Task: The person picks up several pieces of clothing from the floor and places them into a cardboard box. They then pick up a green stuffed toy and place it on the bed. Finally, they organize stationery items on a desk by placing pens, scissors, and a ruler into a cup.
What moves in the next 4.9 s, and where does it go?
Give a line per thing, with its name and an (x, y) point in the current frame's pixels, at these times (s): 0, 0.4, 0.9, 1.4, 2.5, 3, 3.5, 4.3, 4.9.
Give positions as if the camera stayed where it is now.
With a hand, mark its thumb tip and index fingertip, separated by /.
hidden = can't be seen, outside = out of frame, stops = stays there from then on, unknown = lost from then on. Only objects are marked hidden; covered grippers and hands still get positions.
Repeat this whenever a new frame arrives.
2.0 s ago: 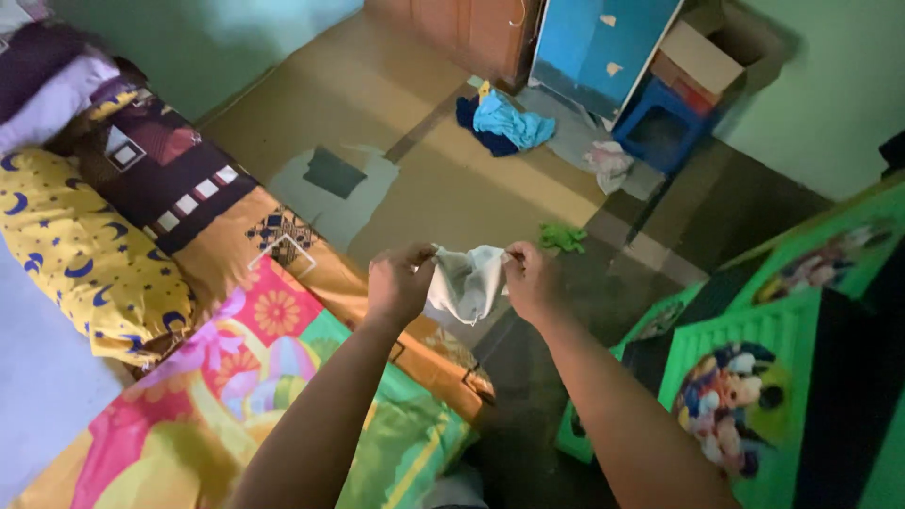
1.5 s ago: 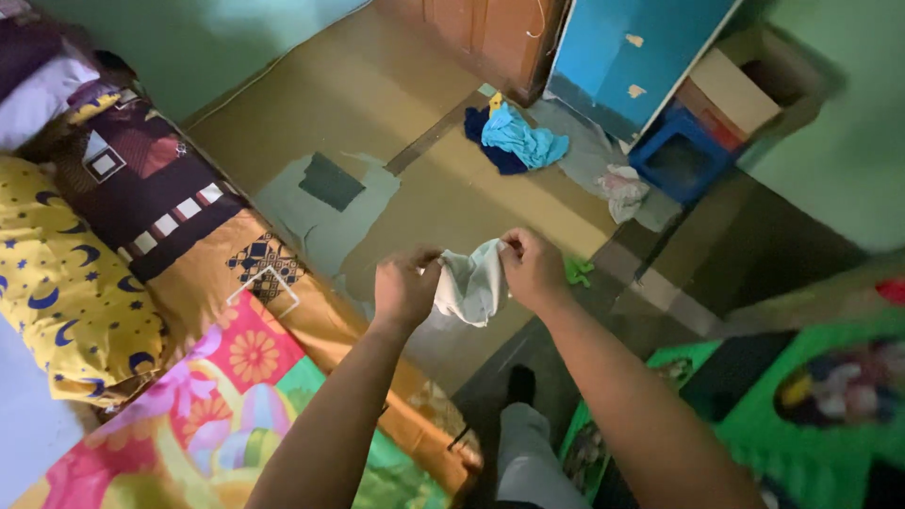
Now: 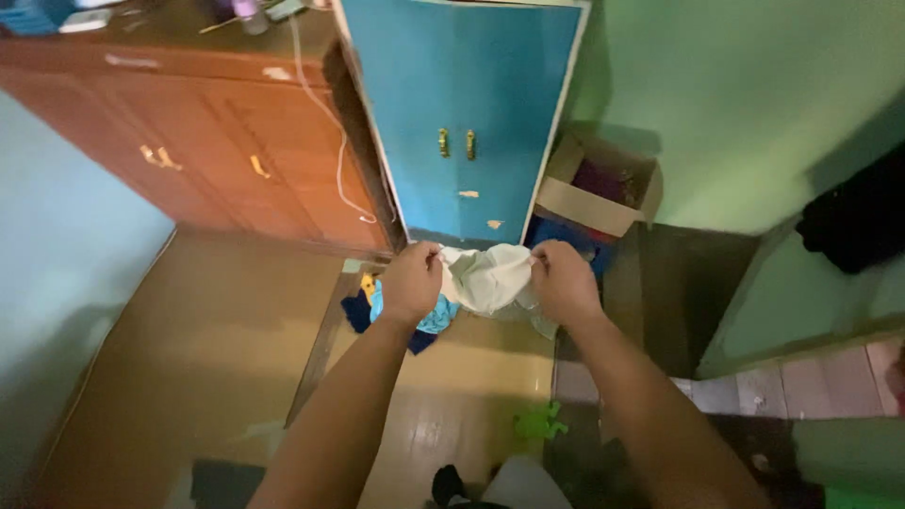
white cloth: (488, 277) (532, 255) (578, 184) (573, 173) hidden hidden hidden (592, 185) (592, 185)
light blue garment: (438, 315) (438, 315) (438, 315) (438, 315) (438, 315) (438, 315) (401, 316) (401, 292) (409, 253)
left hand: (437, 257)/(437, 254) (497, 203)/(499, 200) (568, 132)/(567, 132) (564, 120)/(568, 113) (373, 298)/(370, 288) (384, 331)/(378, 323) (384, 334)/(384, 333) (373, 288)/(374, 290) (385, 216)/(383, 222)
right hand: (533, 262)/(534, 259) (584, 209)/(583, 208) (617, 133)/(617, 130) (608, 120)/(607, 115) (434, 253)/(433, 248) (430, 300)/(429, 295) (429, 308)/(431, 304) (423, 270)/(420, 260) (398, 226)/(397, 209)

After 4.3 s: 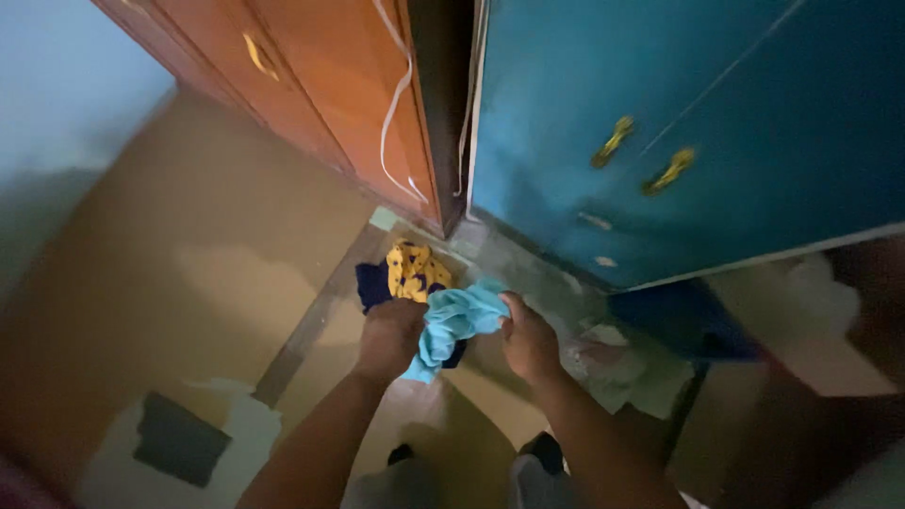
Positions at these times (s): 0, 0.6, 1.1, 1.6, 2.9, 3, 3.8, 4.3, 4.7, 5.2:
light blue garment: (455, 320) (510, 315) (564, 309) (723, 288) (858, 286) stops
left hand: (422, 319)/(423, 323) (505, 270)/(498, 283) (594, 268)/(612, 203) (861, 224)/(889, 179) outside outside (583, 231)/(571, 177) (347, 285)/(324, 240) (325, 309)/(315, 273) (376, 321)/(370, 301)
right hand: (504, 318)/(503, 296) (523, 301)/(528, 256) (652, 258)/(639, 234) outside outside outside (801, 184)/(772, 139) (494, 242)/(481, 190) (439, 274)/(432, 242) (429, 293)/(430, 281)

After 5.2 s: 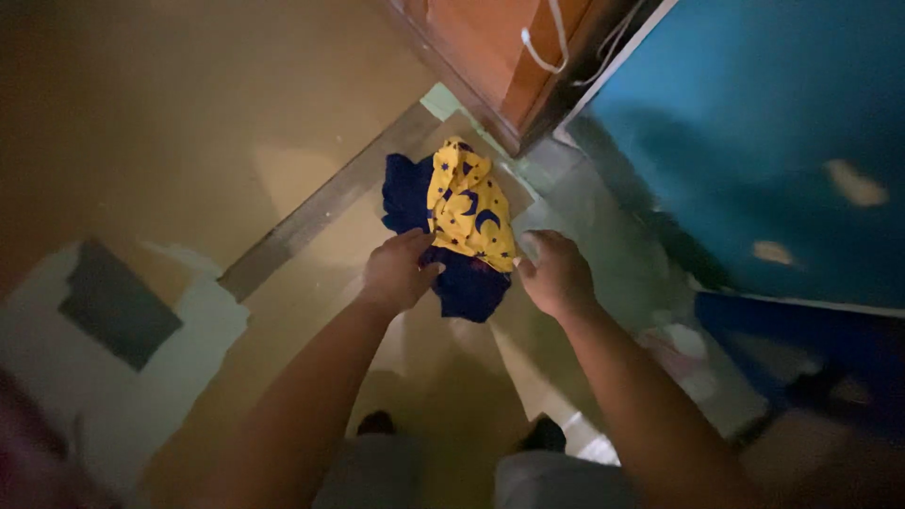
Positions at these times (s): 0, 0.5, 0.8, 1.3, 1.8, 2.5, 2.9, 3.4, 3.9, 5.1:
yellow moon-print cloth: (468, 206) (463, 201) (457, 209) (459, 210) (508, 218) (857, 258) outside outside outside outside
left hand: (437, 268)/(434, 238) (429, 231)/(421, 204) (429, 220)/(418, 225) (416, 205)/(408, 213) (415, 171)/(412, 167) (777, 104)/(751, 90) unknown
right hand: (525, 255)/(526, 238) (486, 258)/(497, 240) (481, 264)/(486, 256) (531, 245)/(531, 248) (597, 215)/(597, 213) unknown

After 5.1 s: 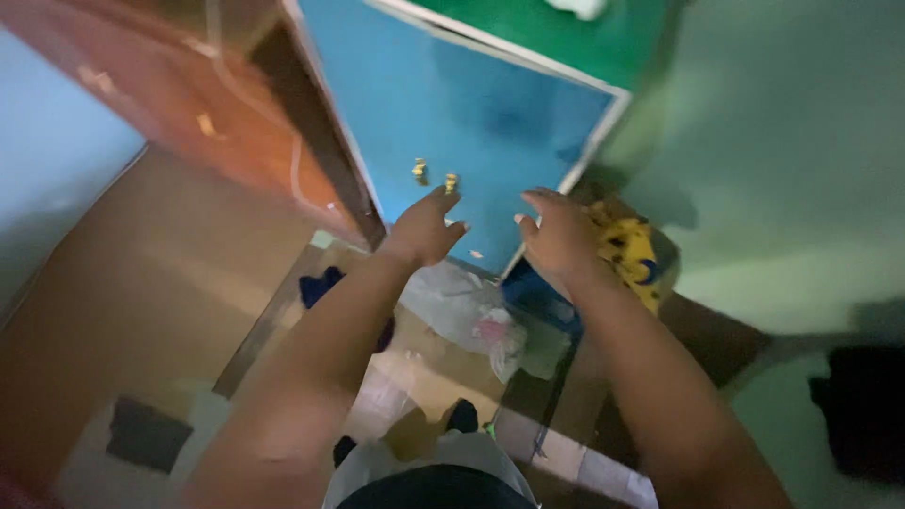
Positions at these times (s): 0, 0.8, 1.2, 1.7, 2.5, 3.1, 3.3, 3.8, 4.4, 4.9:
navy blue garment: (321, 288) (321, 288) (321, 288) (321, 288) (320, 303) (294, 328) (270, 323) (234, 296) (279, 310) (374, 302)
left hand: (461, 224)/(456, 196) (269, 285)/(260, 268) (286, 323)/(276, 308) (324, 334)/(318, 322) (327, 335)/(330, 334) (261, 332)/(262, 337) (227, 316)/(228, 321) (156, 275)/(154, 270) (249, 277)/(241, 228) (360, 252)/(367, 231)
right hand: (527, 211)/(524, 190) (324, 256)/(318, 230) (325, 296)/(327, 278) (347, 312)/(350, 297) (367, 313)/(368, 321) (327, 301)/(332, 297) (302, 288)/(311, 283) (238, 237)/(246, 223) (265, 245)/(257, 236) (359, 229)/(351, 218)

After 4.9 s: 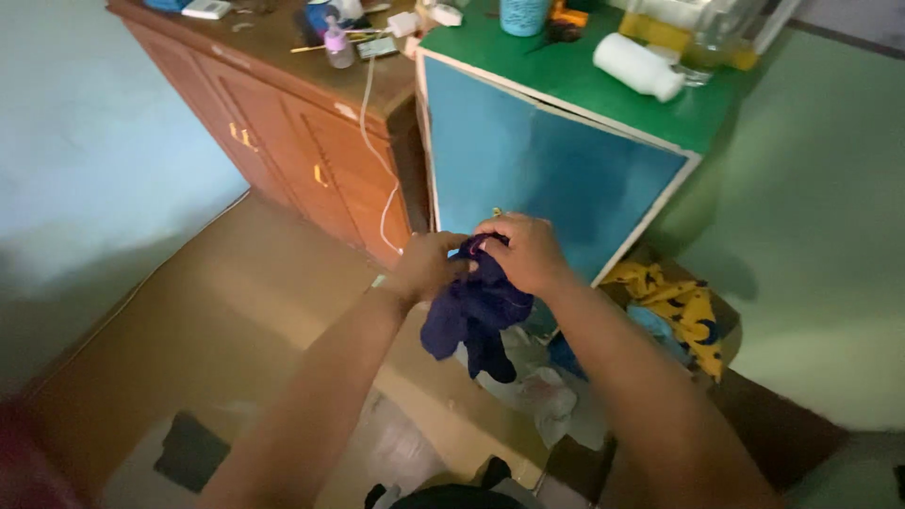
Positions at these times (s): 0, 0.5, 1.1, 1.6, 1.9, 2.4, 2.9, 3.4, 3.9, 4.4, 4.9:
navy blue garment: (477, 307) (568, 306) (767, 228) (689, 300) (666, 326) stops
left hand: (469, 265)/(474, 250) (585, 249)/(595, 237) (795, 156)/(823, 141) (698, 270)/(710, 248) (662, 278)/(667, 258) (587, 253)/(592, 230) (486, 263)/(492, 239) (538, 352)/(548, 327) (588, 441)/(579, 425) outside/(600, 508) outside
right hand: (483, 240)/(477, 232) (607, 274)/(615, 253) (881, 168)/(877, 139) (755, 273)/(768, 252) (727, 272)/(734, 257) (640, 242)/(644, 222) (581, 276)/(591, 252) (628, 383)/(643, 361) (648, 499)/(658, 479) outside outside

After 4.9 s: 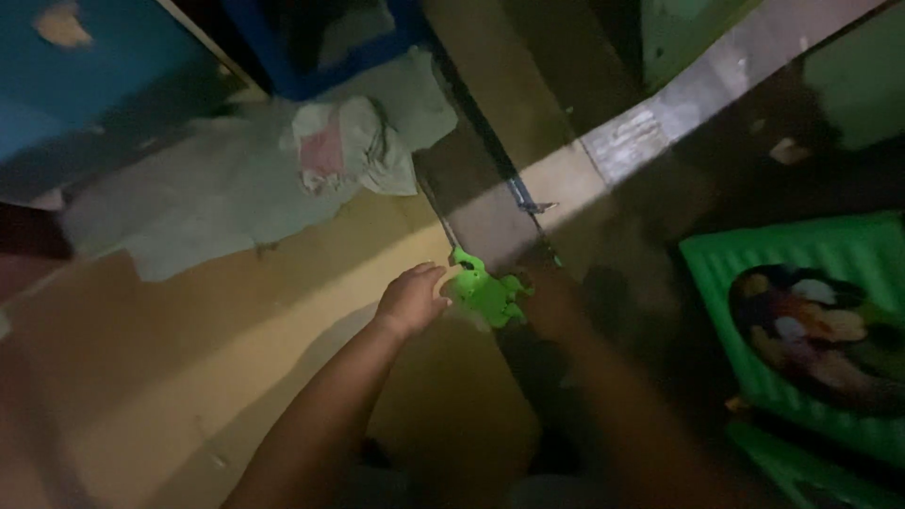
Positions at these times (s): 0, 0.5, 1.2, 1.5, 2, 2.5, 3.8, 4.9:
green stuffed toy: (485, 293) (461, 290) (464, 242) (437, 124) hidden hidden hidden hidden
left hand: (447, 299)/(444, 268) (442, 303)/(454, 275) (444, 257)/(455, 220) (365, 134)/(390, 50) unknown
right hand: (512, 292)/(515, 272) (473, 297)/(482, 274) (483, 265)/(486, 232) (503, 188)/(493, 111) unknown

